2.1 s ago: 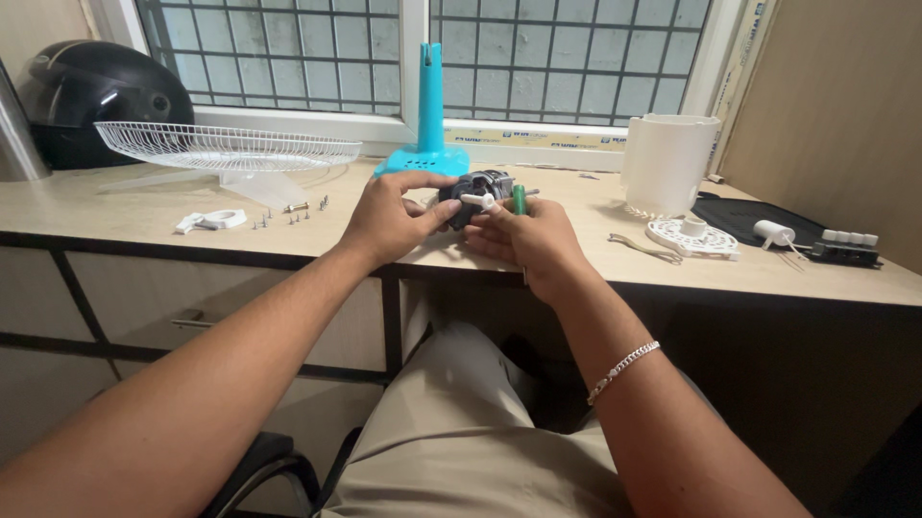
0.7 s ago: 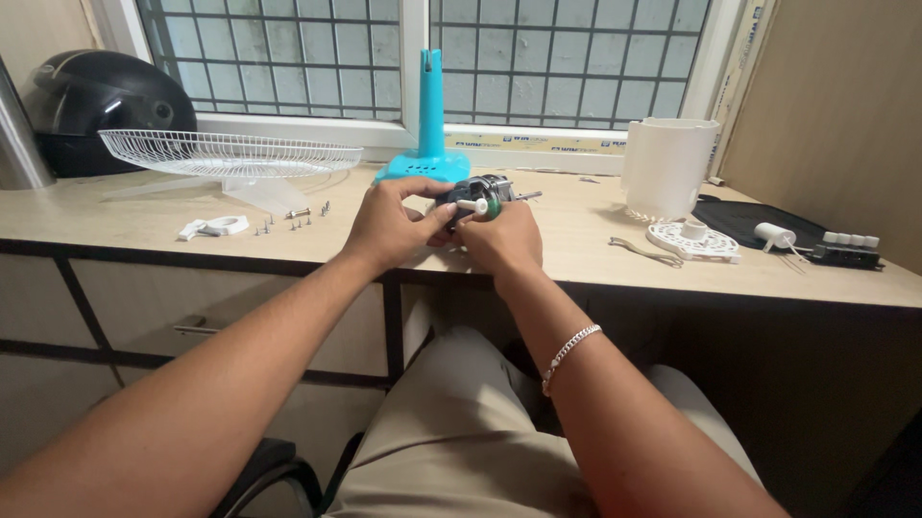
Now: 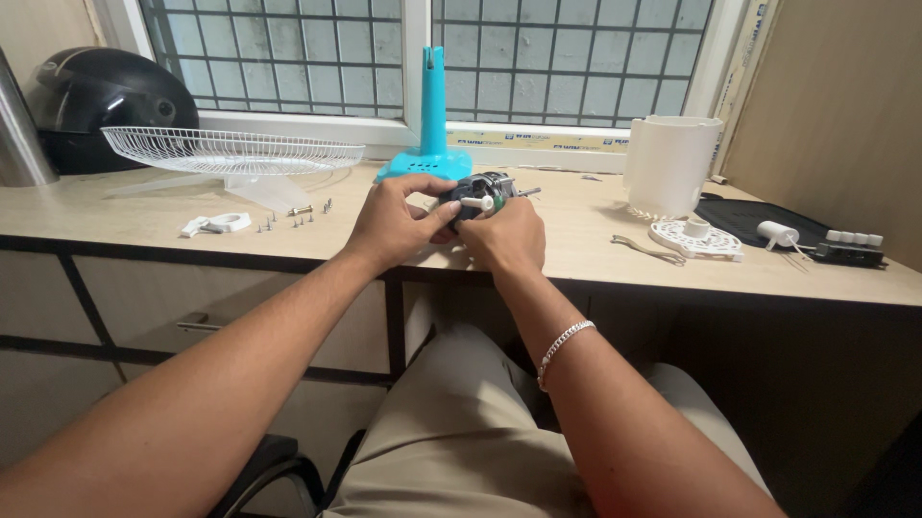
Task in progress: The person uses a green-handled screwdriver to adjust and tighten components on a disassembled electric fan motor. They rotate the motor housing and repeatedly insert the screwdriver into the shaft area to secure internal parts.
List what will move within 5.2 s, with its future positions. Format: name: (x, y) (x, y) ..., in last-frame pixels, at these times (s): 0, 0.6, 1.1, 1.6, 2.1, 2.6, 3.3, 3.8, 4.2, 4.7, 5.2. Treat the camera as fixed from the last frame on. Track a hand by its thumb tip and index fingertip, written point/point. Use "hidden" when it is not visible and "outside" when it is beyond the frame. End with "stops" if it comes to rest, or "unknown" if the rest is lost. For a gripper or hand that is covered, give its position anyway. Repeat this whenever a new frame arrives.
green-handled screwdriver: (498, 200) (506, 206) (507, 206) (540, 213) (506, 220) (504, 218) (508, 232) (508, 232) (509, 231) stops
right hand: (461, 221)/(480, 235) (478, 224)/(486, 225) (478, 215)/(485, 217) (534, 193)/(530, 198) (525, 211)/(540, 223) (511, 218)/(508, 223) (488, 226)/(498, 226) (487, 228)/(499, 232) (483, 232)/(502, 226) (489, 220)/(506, 235) (488, 217)/(503, 234)

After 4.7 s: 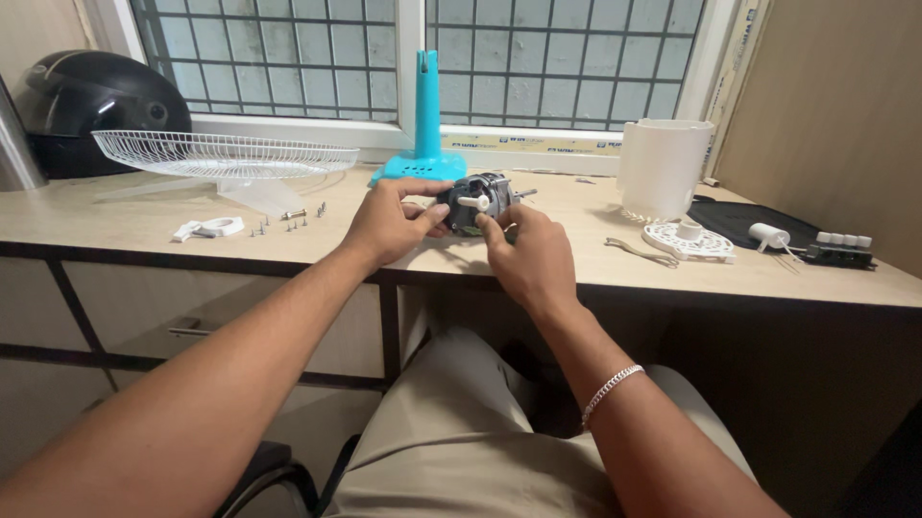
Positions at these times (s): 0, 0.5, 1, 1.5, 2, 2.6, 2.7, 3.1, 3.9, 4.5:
right hand: (482, 222)/(499, 236) (481, 218)/(497, 235) (479, 218)/(498, 230) (476, 234)/(496, 226) (477, 221)/(493, 232) (473, 232)/(490, 232) (474, 226)/(491, 226) (468, 234)/(493, 221) (472, 229)/(494, 224) (469, 239)/(481, 231)

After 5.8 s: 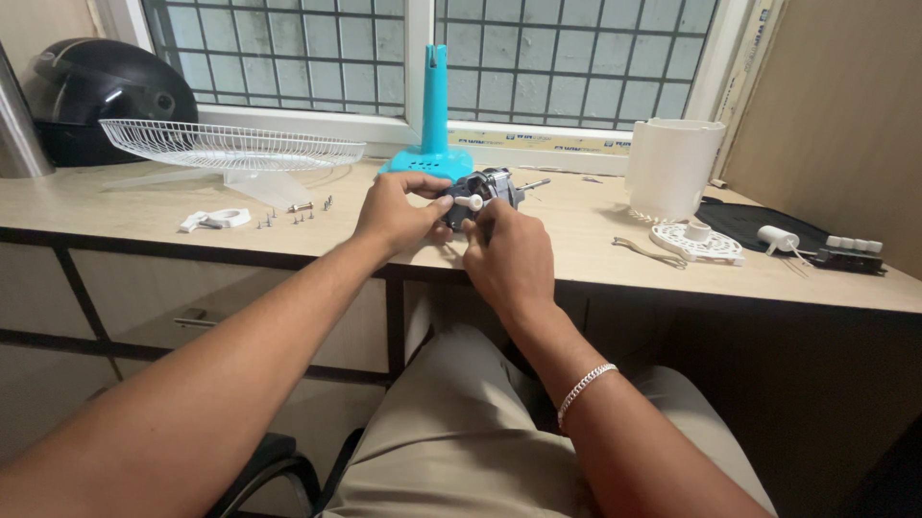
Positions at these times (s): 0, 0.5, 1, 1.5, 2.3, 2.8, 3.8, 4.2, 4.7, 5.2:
green-handled screwdriver: hidden hidden hidden (488, 233) (494, 233) (495, 235) hidden hidden (496, 208) (556, 194)
left hand: (449, 201)/(449, 188) (449, 197)/(450, 185) (448, 198)/(449, 186) (450, 196)/(453, 189) (454, 201)/(451, 195) (453, 202)/(451, 196) (451, 201)/(450, 196) (451, 199)/(449, 193) (448, 191)/(443, 195) (468, 220)/(456, 182)
right hand: (468, 226)/(481, 228) (470, 215)/(481, 226) (468, 226)/(483, 224) (468, 226)/(478, 224) (474, 227)/(492, 229) (474, 226)/(491, 224) (477, 213)/(490, 240) (477, 218)/(494, 233) (507, 198)/(497, 217) (534, 192)/(545, 196)

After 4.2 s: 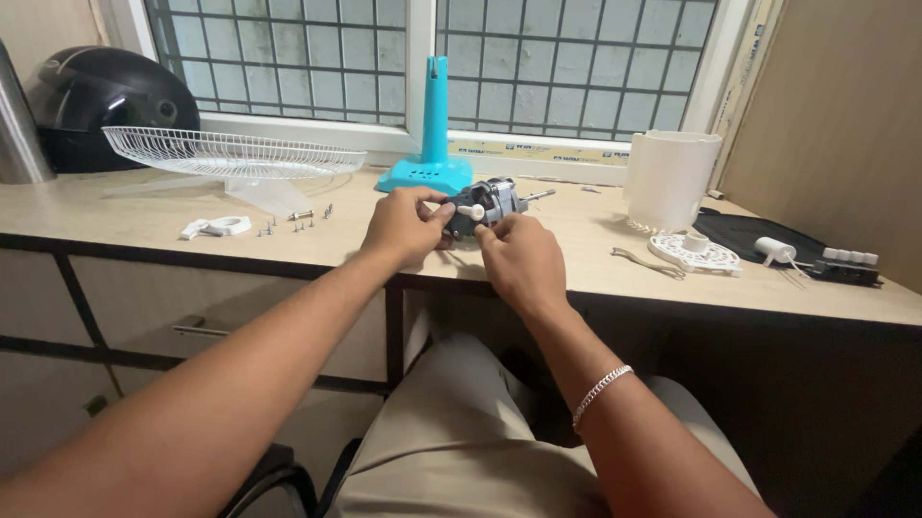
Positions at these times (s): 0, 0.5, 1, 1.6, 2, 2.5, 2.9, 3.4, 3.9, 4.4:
green-handled screwdriver: hidden (497, 220) (557, 206) (533, 212) (542, 209) (529, 212) (534, 210) (534, 212) (530, 217) (539, 215)
left hand: (453, 210)/(451, 204) (450, 201)/(444, 205) (469, 231)/(458, 192) (466, 237)/(460, 191) (462, 232)/(465, 196) (462, 223)/(467, 199) (462, 223)/(465, 203) (462, 223)/(470, 198) (458, 224)/(468, 202) (459, 225)/(456, 207)
right hand: (478, 229)/(494, 243) (508, 210)/(498, 228) (535, 204)/(546, 208) (503, 210)/(504, 213) (515, 208)/(515, 215) (508, 209)/(515, 219) (513, 204)/(516, 215) (509, 211)/(523, 209) (500, 215)/(515, 210) (514, 209)/(524, 214)

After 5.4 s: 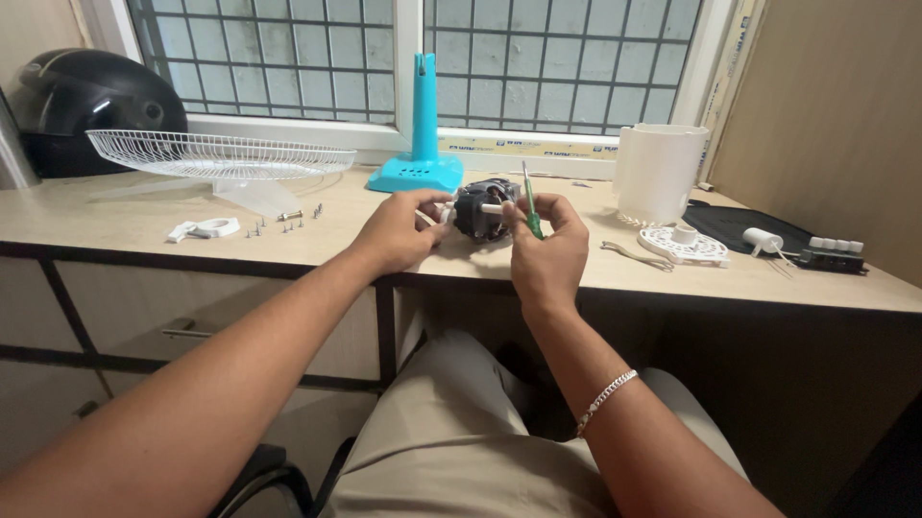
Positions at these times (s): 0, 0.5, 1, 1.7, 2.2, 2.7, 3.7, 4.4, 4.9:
green-handled screwdriver: (532, 210) (561, 206) stops
left hand: (449, 230)/(451, 200) (456, 221)/(451, 217) (451, 217)/(450, 213) (455, 226)/(441, 207) (455, 234)/(442, 218) (456, 244)/(457, 210) (452, 212)/(452, 216) stops
right hand: (506, 204)/(516, 206) (539, 201)/(543, 202) (547, 200)/(544, 204) (542, 203)/(538, 211) stops

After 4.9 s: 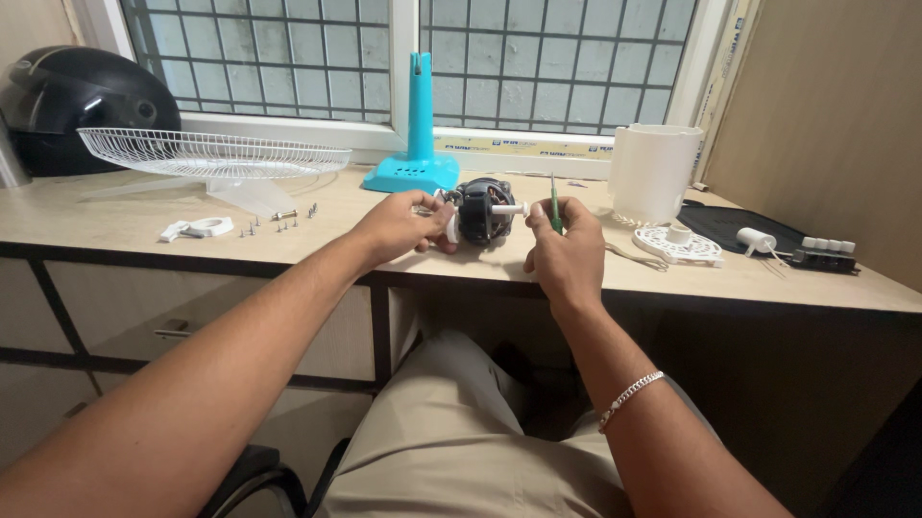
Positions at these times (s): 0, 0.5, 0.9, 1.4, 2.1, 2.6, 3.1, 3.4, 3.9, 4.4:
green-handled screwdriver: (555, 210) (554, 211) (554, 212) (554, 212) (554, 211) (552, 212) (550, 209) (541, 214) (534, 215) (532, 214)
left hand: (453, 207)/(447, 218) (453, 208)/(446, 216) (456, 208)/(446, 218) (456, 216)/(442, 210) (450, 225)/(438, 204) (450, 227)/(436, 203) (427, 216)/(413, 204) (438, 183)/(420, 187) (460, 212)/(436, 194) (456, 208)/(429, 197)
right hand: (535, 206)/(533, 216) (533, 206)/(533, 218) (532, 207)/(532, 218) (532, 208)/(532, 218) (532, 208)/(532, 217) (532, 208)/(532, 217) (529, 202)/(525, 212) (519, 211)/(515, 220) stops

